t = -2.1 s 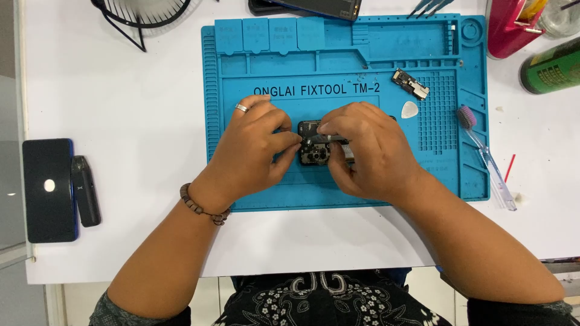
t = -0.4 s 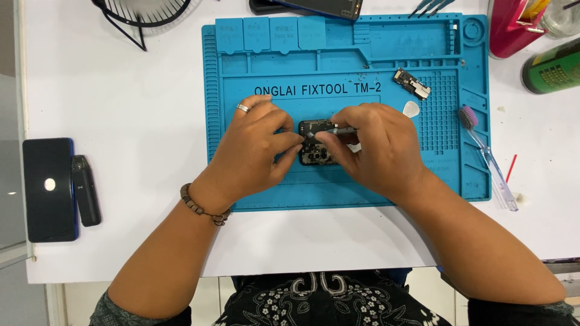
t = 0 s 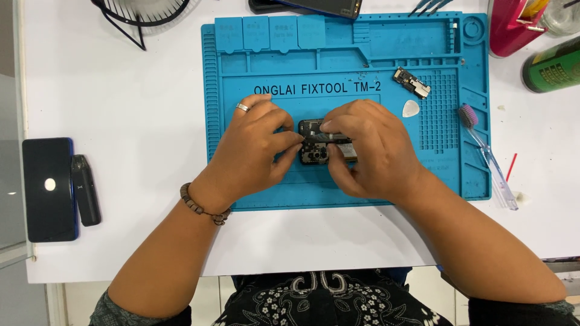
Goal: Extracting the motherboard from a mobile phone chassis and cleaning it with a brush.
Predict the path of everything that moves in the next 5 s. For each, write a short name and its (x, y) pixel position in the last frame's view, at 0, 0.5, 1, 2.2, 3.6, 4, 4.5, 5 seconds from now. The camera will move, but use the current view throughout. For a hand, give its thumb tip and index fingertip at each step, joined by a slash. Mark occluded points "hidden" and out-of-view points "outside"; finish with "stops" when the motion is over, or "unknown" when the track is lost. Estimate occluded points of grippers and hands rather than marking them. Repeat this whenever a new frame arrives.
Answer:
right hand: (327, 137)/(324, 126) (326, 133)/(327, 124) (323, 132)/(334, 122) (317, 141)/(326, 119) (319, 139)/(329, 119) (326, 133)/(328, 126) (321, 133)/(335, 116) (329, 133)/(327, 121)

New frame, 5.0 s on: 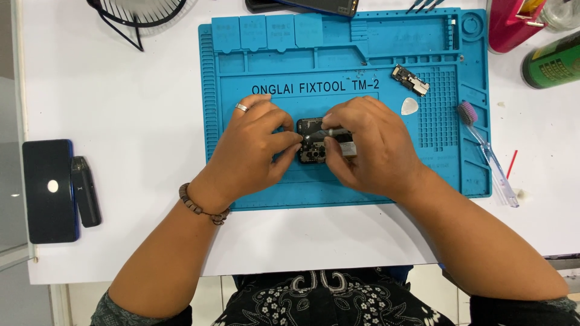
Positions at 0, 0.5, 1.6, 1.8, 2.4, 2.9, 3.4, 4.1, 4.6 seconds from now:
left hand: (298, 145)/(298, 143) (297, 144)/(299, 143) (298, 145)/(298, 143) (297, 144)/(297, 142) (294, 138)/(296, 132) stops

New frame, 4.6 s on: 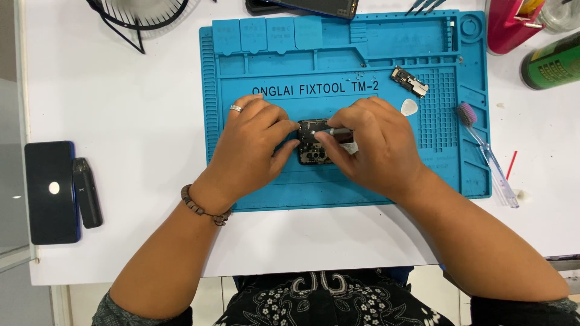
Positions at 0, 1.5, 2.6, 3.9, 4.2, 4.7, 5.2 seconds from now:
grey precision screwdriver: (335, 131) (433, 102) (372, 132) (337, 161) (336, 164) (343, 167) (337, 164)
left hand: (294, 142)/(295, 130) (325, 115)/(318, 123) (321, 166)/(327, 112) (306, 167)/(322, 123) stops
right hand: (321, 130)/(330, 123) (424, 100)/(457, 89) (367, 134)/(383, 114) (316, 166)/(334, 151) (323, 163)/(328, 157) (320, 168)/(340, 158) (335, 175)/(334, 162)

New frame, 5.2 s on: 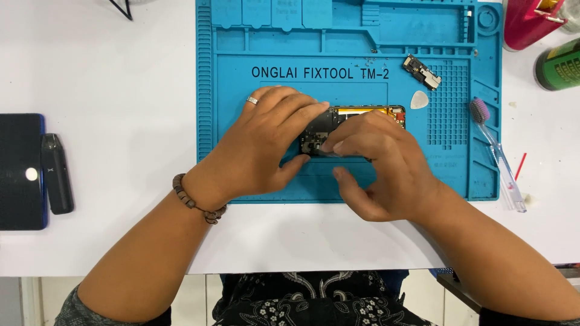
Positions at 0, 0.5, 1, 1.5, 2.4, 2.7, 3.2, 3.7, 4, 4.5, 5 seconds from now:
right hand: (339, 165)/(340, 150) (333, 150)/(348, 149) (323, 172)/(347, 137) (341, 154)/(341, 152) (348, 154)/(345, 152) (335, 161)/(346, 140) (342, 153)/(348, 145) (326, 160)/(354, 136) (342, 150)/(346, 144) (327, 158)/(355, 136) (341, 160)/(345, 146)

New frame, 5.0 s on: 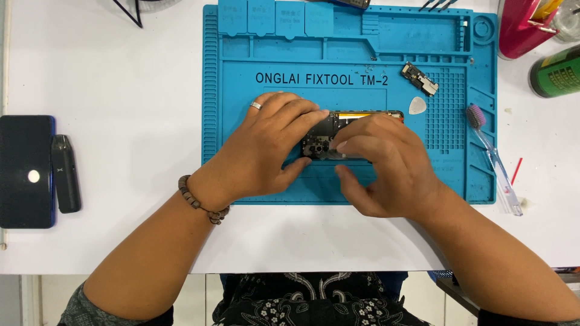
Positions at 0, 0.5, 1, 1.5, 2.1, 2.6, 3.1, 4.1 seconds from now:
right hand: (341, 162)/(345, 149) (340, 155)/(347, 147) (328, 164)/(352, 143) (337, 164)/(344, 150) (349, 155)/(345, 152) (338, 157)/(348, 145) (330, 166)/(353, 143) (342, 160)/(345, 149)

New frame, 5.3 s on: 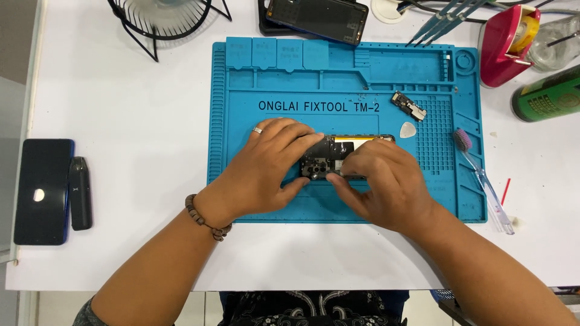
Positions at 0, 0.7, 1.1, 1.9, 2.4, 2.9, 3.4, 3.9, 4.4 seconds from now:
grey precision screwdriver: (344, 177) (344, 174) (343, 173) (349, 170) (435, 103) (433, 105) (441, 103) (361, 157) (344, 158)
left hand: (307, 182)/(321, 139) (308, 182)/(322, 139) (307, 180)/(322, 139) (307, 181)/(321, 138) (315, 148)/(323, 122) (375, 110)/(369, 109) (365, 96)/(365, 96) (309, 184)/(324, 135) (308, 183)/(318, 136)
right hand: (330, 177)/(348, 170) (332, 176)/(347, 168) (323, 189)/(345, 167) (346, 173)/(353, 165) (431, 96)/(457, 89) (432, 99)/(452, 95) (440, 99)/(464, 93) (354, 155)/(366, 144) (339, 160)/(353, 145)

